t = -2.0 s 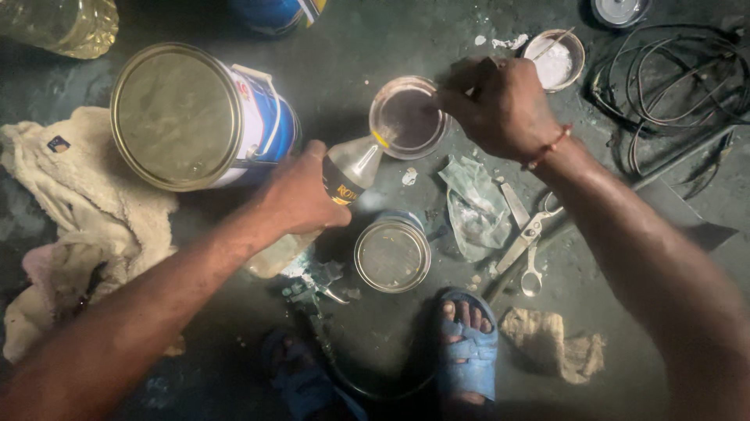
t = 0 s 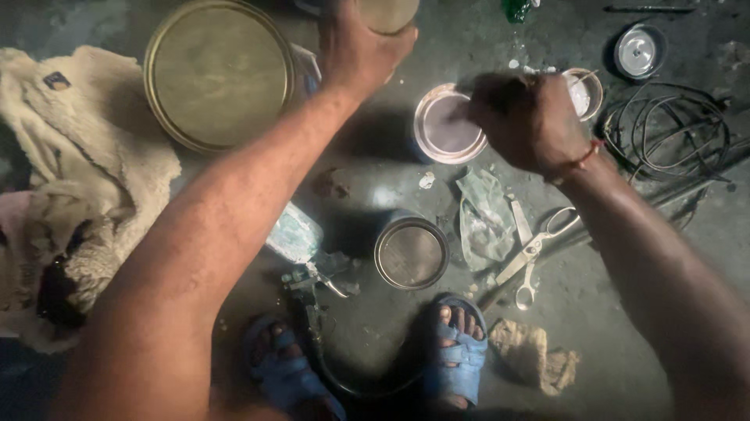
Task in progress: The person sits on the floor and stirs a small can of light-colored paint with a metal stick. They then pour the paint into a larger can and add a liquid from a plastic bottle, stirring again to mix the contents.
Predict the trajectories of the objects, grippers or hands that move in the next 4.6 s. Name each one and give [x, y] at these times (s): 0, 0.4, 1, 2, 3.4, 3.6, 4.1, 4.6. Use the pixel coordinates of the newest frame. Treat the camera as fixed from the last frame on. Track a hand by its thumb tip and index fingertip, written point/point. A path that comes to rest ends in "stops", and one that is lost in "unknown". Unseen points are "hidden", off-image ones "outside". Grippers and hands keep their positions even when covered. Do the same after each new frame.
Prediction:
small open can of pale lilac paint: [449, 124] [449, 124] [449, 124] [456, 138] [460, 197] [464, 203] [466, 207] [471, 212]
flat metal stirring stick: [458, 115] [463, 102] hidden [490, 141] [496, 230] [509, 206] [531, 189] [530, 206]
plastic bottle of yellowish liquid with black label: [384, 16] [374, 39] [377, 46] stops
left hand: [419, 19]/outside [404, 36]/outside [394, 112]/[343, 31] [463, 172]/[440, 86] [468, 232]/[465, 154] [466, 238]/[468, 165] [462, 241]/[475, 166] [463, 240]/[481, 173]
right hand: [465, 112]/[465, 97] [466, 116]/[463, 101] [475, 110]/[472, 92] [496, 147]/[497, 137] [523, 241]/[524, 228] [537, 225]/[542, 207] [568, 206]/[566, 191] [553, 232]/[559, 212]

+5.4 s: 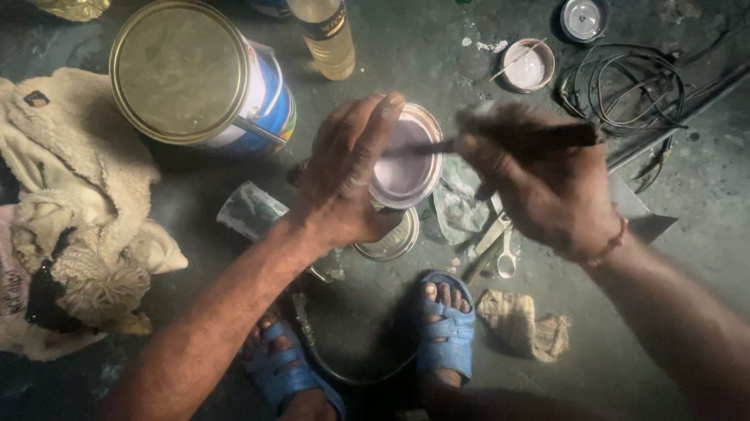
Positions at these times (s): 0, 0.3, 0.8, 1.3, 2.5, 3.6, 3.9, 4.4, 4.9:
small open can of pale lilac paint: [405, 157] [407, 152] [410, 150] [409, 158] [382, 117] [394, 130] [381, 115] [378, 118] [374, 112]
flat metal stirring stick: [492, 141] [447, 169] [440, 140] [441, 170] [537, 122] [522, 109] [532, 85] [555, 79] [546, 87]
left hand: [413, 196]/[391, 106] [419, 198]/[391, 102] [418, 191]/[384, 93] [421, 202]/[392, 94] [401, 158]/[327, 56] [414, 171]/[346, 66] [402, 159]/[316, 46] [394, 158]/[315, 54] [393, 159]/[315, 58]
right hand: [468, 155]/[462, 145] [455, 176]/[459, 154] [465, 166]/[467, 152] [479, 203]/[460, 194] [636, 154]/[619, 165] [575, 82]/[556, 94] [665, 81]/[631, 90] [661, 110]/[628, 121] [641, 109]/[613, 126]

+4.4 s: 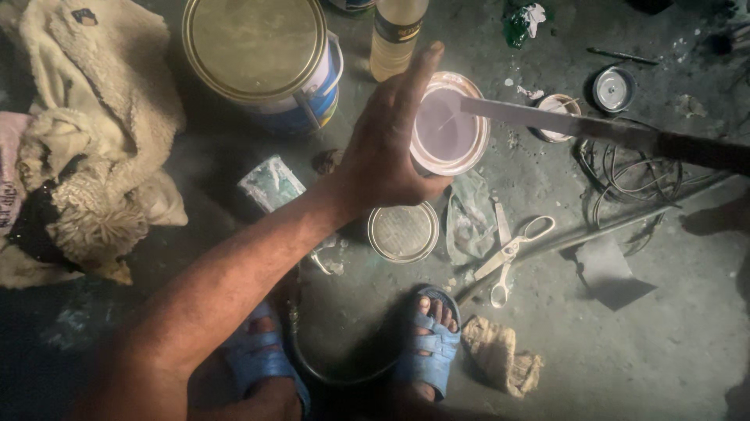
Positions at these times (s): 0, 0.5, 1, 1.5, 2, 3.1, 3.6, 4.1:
small open can of pale lilac paint: [448, 124] [439, 119] [455, 111] [469, 109] [472, 116] [463, 116] stops
flat metal stirring stick: [609, 132] [602, 136] [553, 100] [508, 85] [538, 77] [516, 96] stops
plastic bottle of yellowish liquid with black label: [397, 32] [397, 32] [397, 32] [397, 32] [397, 32] [397, 32] [393, 16] [394, 2]
yellow bottle cap: hidden hidden hidden hidden hidden [533, 215] outside outside
left hand: [450, 165]/[429, 49] [444, 167]/[414, 54] [456, 147]/[445, 48] [470, 137]/[458, 48] [469, 149]/[457, 52] [361, 187]/[374, 129] [418, 11]/outside [417, 9]/outside
right hand: [700, 179]/[667, 183] [685, 174]/[654, 184] [592, 97]/[594, 106] [514, 96]/[517, 87] [549, 59]/[543, 64] [536, 215]/[534, 194] [455, 15]/outside outside

